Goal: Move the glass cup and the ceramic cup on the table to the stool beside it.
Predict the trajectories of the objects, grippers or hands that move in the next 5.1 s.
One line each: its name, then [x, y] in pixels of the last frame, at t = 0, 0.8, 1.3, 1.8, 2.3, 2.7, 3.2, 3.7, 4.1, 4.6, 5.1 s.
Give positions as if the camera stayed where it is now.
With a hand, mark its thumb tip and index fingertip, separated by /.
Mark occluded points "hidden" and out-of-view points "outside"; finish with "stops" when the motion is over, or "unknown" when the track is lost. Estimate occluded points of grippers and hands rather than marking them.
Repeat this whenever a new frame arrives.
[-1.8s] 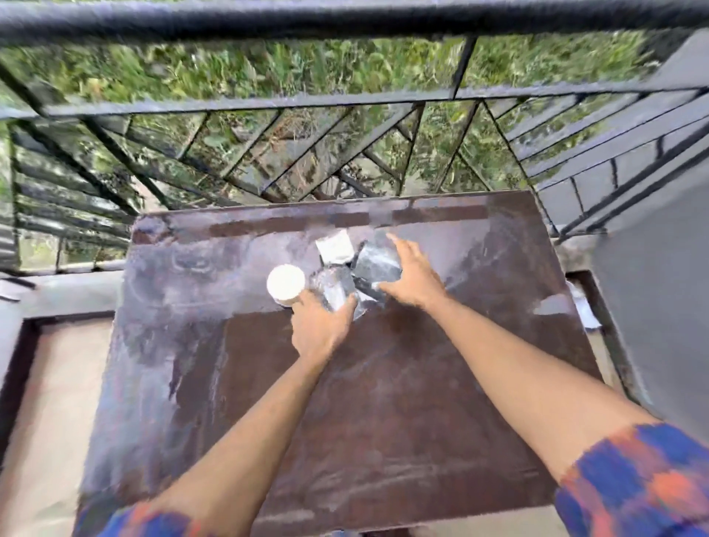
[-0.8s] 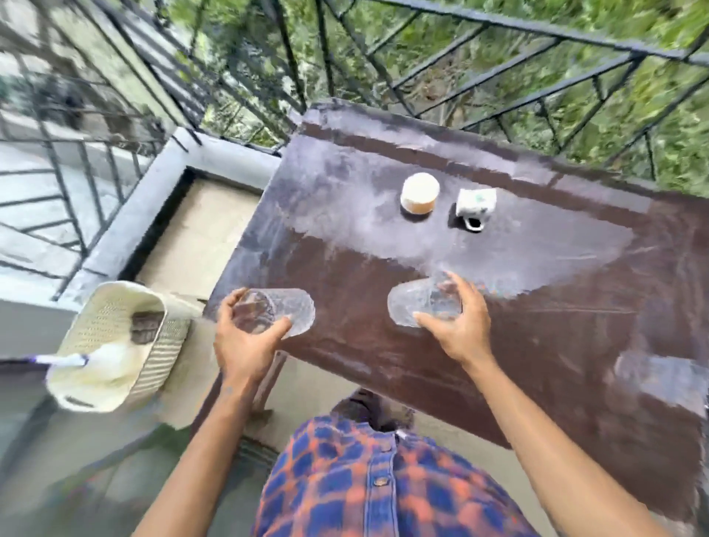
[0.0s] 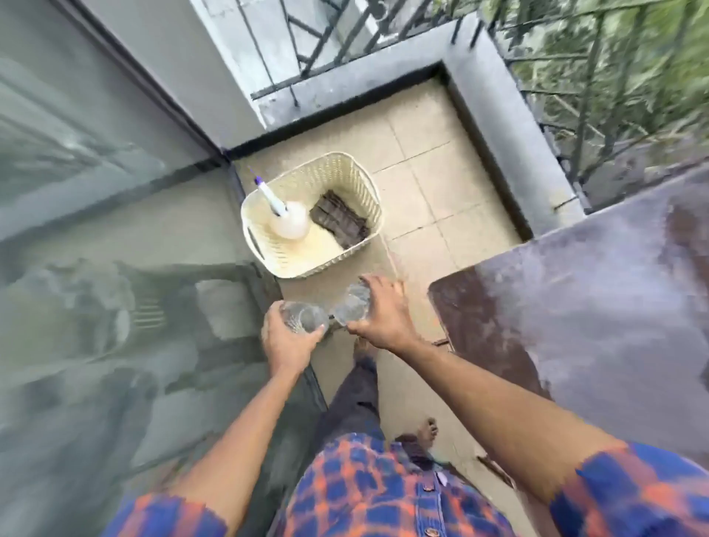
clear drinking glass: [305, 318] [297, 298] [293, 300] [291, 296] stops
clear drinking glass: [353, 303] [326, 294] [327, 289] [327, 287] [307, 297] stops
cream ceramic cup: outside outside outside outside outside outside outside outside [692, 365] [400, 355] [321, 300]
white patterned mug with handle: outside outside outside outside outside outside outside outside outside [547, 418] [373, 293]
left hand: [325, 329]/[287, 306] [321, 308]/[282, 288] [313, 318]/[275, 306] [303, 314]/[281, 300] [303, 314]/[301, 305] [500, 370]/[507, 358] outside outside outside [433, 375]/[389, 324] [335, 303]/[298, 289]
right hand: [343, 323]/[363, 276] [327, 313]/[331, 270] [340, 306]/[345, 288] [341, 307]/[338, 290] [362, 309]/[356, 299] [593, 461]/[587, 446] outside outside outside [523, 430]/[546, 380] [364, 302]/[377, 277]

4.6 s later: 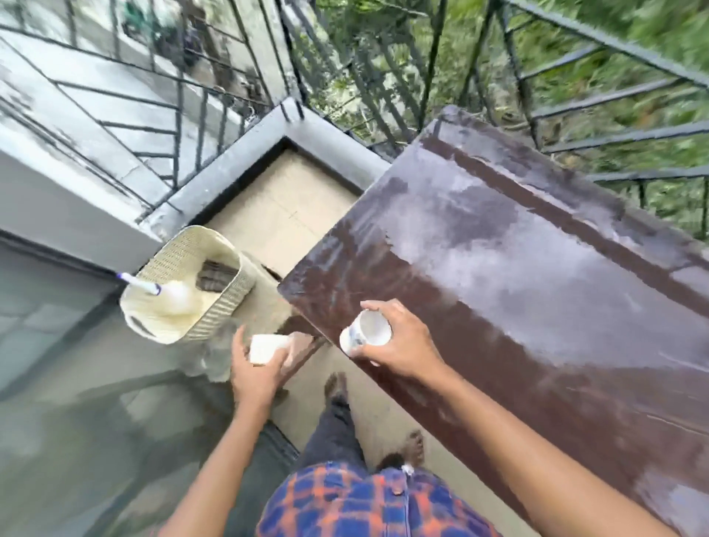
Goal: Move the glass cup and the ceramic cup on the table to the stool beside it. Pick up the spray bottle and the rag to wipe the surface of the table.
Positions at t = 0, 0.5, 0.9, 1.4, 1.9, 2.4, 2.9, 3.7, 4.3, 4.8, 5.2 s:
cream ceramic cup: [269, 350] [214, 345] [217, 334] stops
white patterned mug with handle: [366, 333] [243, 315] [254, 302] [248, 306] stops
white spray bottle with blue nozzle: [170, 297] [170, 297] [170, 297] [170, 297] [170, 297] [170, 297] [174, 291] [186, 293] [236, 360] [247, 367] [257, 365]
dark checked rag: [216, 277] [216, 277] [216, 277] [216, 277] [216, 277] [201, 274] [210, 278] [305, 225] [335, 266] [349, 254] [360, 245]
left hand: [289, 349]/[249, 329] [220, 340]/[190, 346] [228, 329]/[198, 339] [236, 335]/[203, 336] [170, 336]/[158, 327] [171, 299]/[133, 290] [163, 269]/[140, 274] [165, 225]/[184, 236] [231, 280]/[244, 295] [236, 290]/[249, 301] [249, 288]/[261, 302]
right hand: [351, 350]/[359, 307] [235, 325]/[246, 303] [245, 310]/[257, 293] [245, 319]/[251, 293] [228, 292]/[222, 292] [218, 288]/[209, 274] [222, 284]/[212, 267] [301, 218]/[301, 216] [336, 276]/[338, 254] [280, 317]/[273, 297] [361, 255]/[369, 232]

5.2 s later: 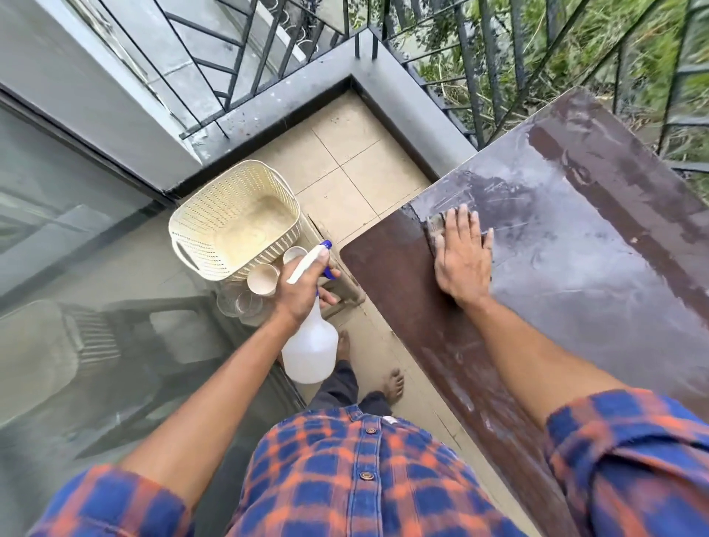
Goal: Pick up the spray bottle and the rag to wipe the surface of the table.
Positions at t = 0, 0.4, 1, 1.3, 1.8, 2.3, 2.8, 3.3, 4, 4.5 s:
white spray bottle with blue nozzle: [309, 330] [325, 327] [318, 326] [315, 328] [321, 316] [362, 251] [405, 187] [451, 158] [458, 162] [454, 154]
dark checked rag: [440, 229] [416, 291] [357, 271] [411, 215] [454, 194] [479, 175] [456, 179] [567, 103] [633, 171] [546, 130]
left hand: [323, 251]/[332, 269] [346, 248]/[351, 264] [328, 243]/[338, 256] [319, 243]/[330, 263] [331, 229]/[338, 247] [399, 163]/[402, 189] [459, 105]/[457, 132] [517, 78]/[511, 102] [530, 83]/[524, 106] [525, 72]/[519, 96]
right hand: [440, 240]/[453, 217] [423, 308]/[424, 279] [368, 280]/[360, 252] [412, 224]/[421, 194] [462, 204]/[469, 175] [488, 186]/[493, 159] [455, 189]/[453, 170] [566, 110]/[582, 89] [629, 164]/[673, 153] [543, 142]/[560, 120]

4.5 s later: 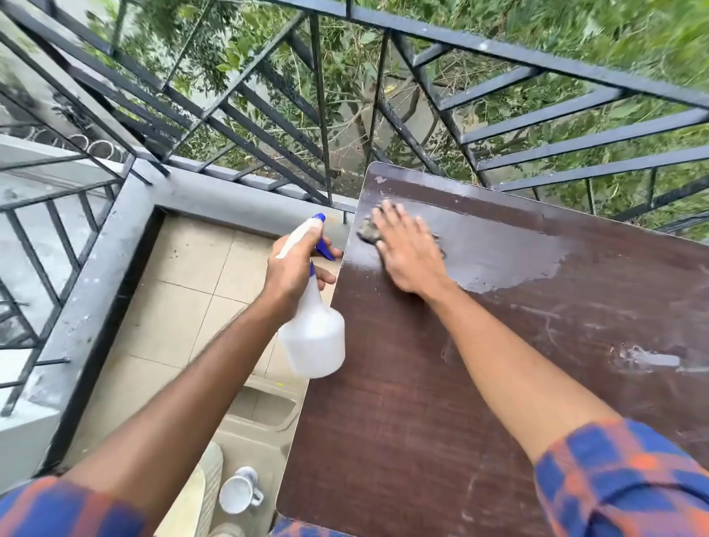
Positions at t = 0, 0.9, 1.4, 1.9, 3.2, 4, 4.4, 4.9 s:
white spray bottle with blue nozzle: [311, 318] [366, 366] [400, 382] [425, 414] outside outside outside outside
dark checked rag: [374, 228] [526, 232] [480, 342] [521, 308] [500, 334] [454, 474] outside [415, 523]
left hand: [317, 224]/[330, 245] [381, 267]/[389, 292] [418, 280]/[420, 302] [436, 309]/[443, 331] [432, 443]/[440, 466] [441, 522]/outside outside outside
right hand: [381, 242]/[379, 210] [526, 241]/[534, 218] [479, 367]/[465, 341] [459, 323]/[448, 298] [493, 347]/[497, 313] [447, 506]/[443, 459] outside/[524, 528] outside/[418, 507]

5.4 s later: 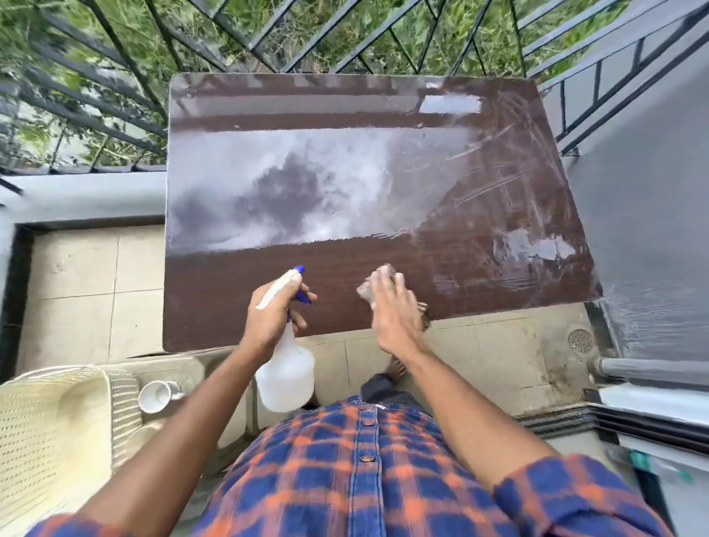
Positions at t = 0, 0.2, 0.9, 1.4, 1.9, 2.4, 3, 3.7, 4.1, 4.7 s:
white spray bottle with blue nozzle: [285, 357] [320, 345] [421, 314] [450, 290] [454, 275] [424, 271] [391, 277] [387, 280] [401, 264] [384, 283]
dark checked rag: [377, 289] [371, 287] [429, 273] [563, 236] [531, 240] [449, 206] [425, 245] [413, 233] [566, 206] [398, 258]
left hand: [298, 275]/[306, 298] [333, 266]/[340, 287] [431, 241]/[434, 264] [463, 219]/[460, 241] [465, 202]/[460, 223] [432, 200]/[430, 222] [380, 206]/[389, 222] [381, 211]/[388, 227] [409, 193]/[407, 217] [395, 215]/[398, 237]
right hand: [380, 303]/[380, 272] [383, 300]/[377, 272] [436, 292]/[434, 262] [554, 249]/[573, 233] [529, 251]/[539, 228] [449, 227]/[455, 197] [420, 245]/[412, 231] [404, 257]/[399, 230] [572, 224]/[572, 204] [403, 285]/[387, 261]

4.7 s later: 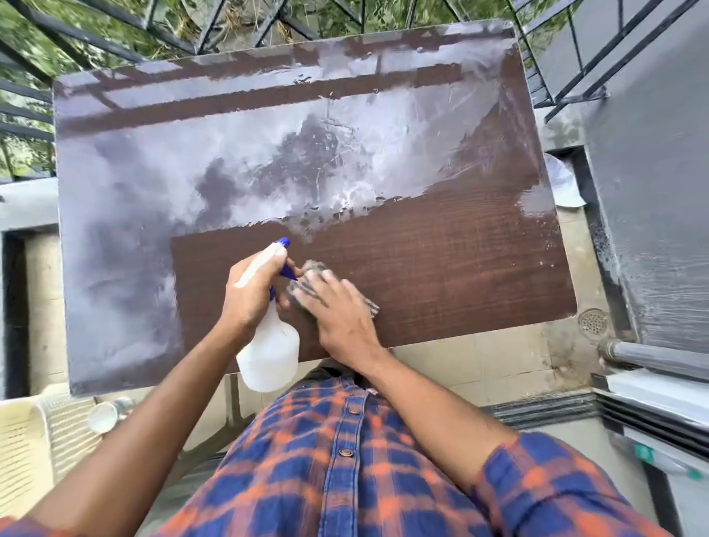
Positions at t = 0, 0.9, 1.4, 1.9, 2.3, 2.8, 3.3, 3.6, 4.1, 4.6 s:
white spray bottle with blue nozzle: [268, 334] [270, 362] [341, 332] [398, 287] [449, 234] [447, 160] [391, 173] [360, 169] [249, 152] [244, 171]
dark checked rag: [316, 283] [320, 317] [550, 272] [527, 232] [516, 151] [497, 33] [401, 60] [494, 39] [277, 66] [451, 57]
left hand: [281, 250]/[293, 273] [290, 279]/[300, 298] [369, 254]/[373, 278] [415, 205]/[419, 231] [450, 151]/[456, 174] [439, 74]/[448, 97] [374, 83]/[380, 116] [344, 77]/[357, 108] [227, 58]/[251, 93] [230, 83]/[251, 116]
right hand: [321, 315]/[300, 289] [335, 349]/[308, 321] [560, 296]/[554, 269] [528, 258]/[523, 233] [518, 175]/[514, 149] [484, 58]/[493, 26] [387, 89]/[378, 51] [477, 58]/[496, 28] [246, 81]/[249, 47] [436, 76]/[455, 55]

